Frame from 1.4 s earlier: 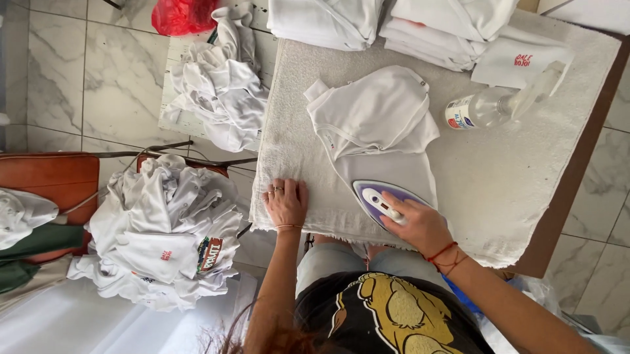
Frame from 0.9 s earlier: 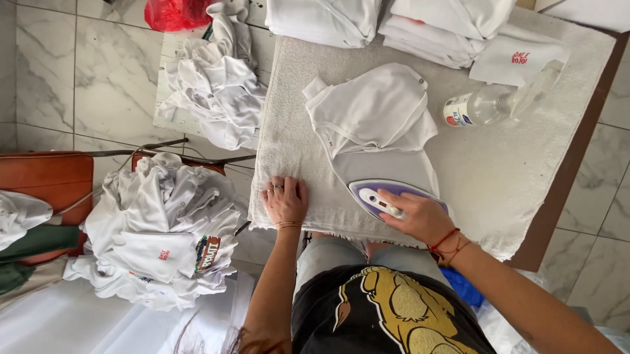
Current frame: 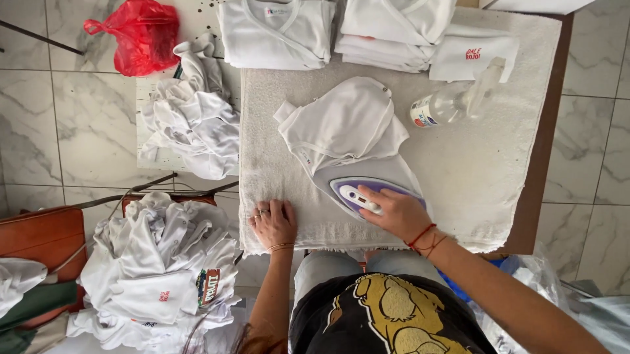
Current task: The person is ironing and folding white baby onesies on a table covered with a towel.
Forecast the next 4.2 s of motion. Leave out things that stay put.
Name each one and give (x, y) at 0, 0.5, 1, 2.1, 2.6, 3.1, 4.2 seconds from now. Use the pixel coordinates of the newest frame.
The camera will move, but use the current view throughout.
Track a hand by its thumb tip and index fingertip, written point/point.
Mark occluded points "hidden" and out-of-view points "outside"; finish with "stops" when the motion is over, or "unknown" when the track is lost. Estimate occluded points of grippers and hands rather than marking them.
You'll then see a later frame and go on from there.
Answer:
purple and white iron: (374, 200) (403, 187) (398, 205) (416, 186) (359, 183) (450, 203) (517, 215)
white baby onesie: (349, 140) (349, 140) (349, 140) (349, 140) (349, 140) (351, 145) (397, 268)
left hand: (286, 204)/(279, 213) (285, 203)/(279, 211) (285, 202)/(279, 210) (285, 203)/(279, 211) (285, 203)/(280, 211) (306, 158)/(296, 163) (326, 283)/(326, 267)
right hand: (364, 210)/(357, 187) (393, 208)/(378, 190) (388, 215)/(389, 189) (408, 196)/(404, 175) (342, 195)/(332, 174) (443, 207)/(447, 185) (465, 270)/(461, 263)

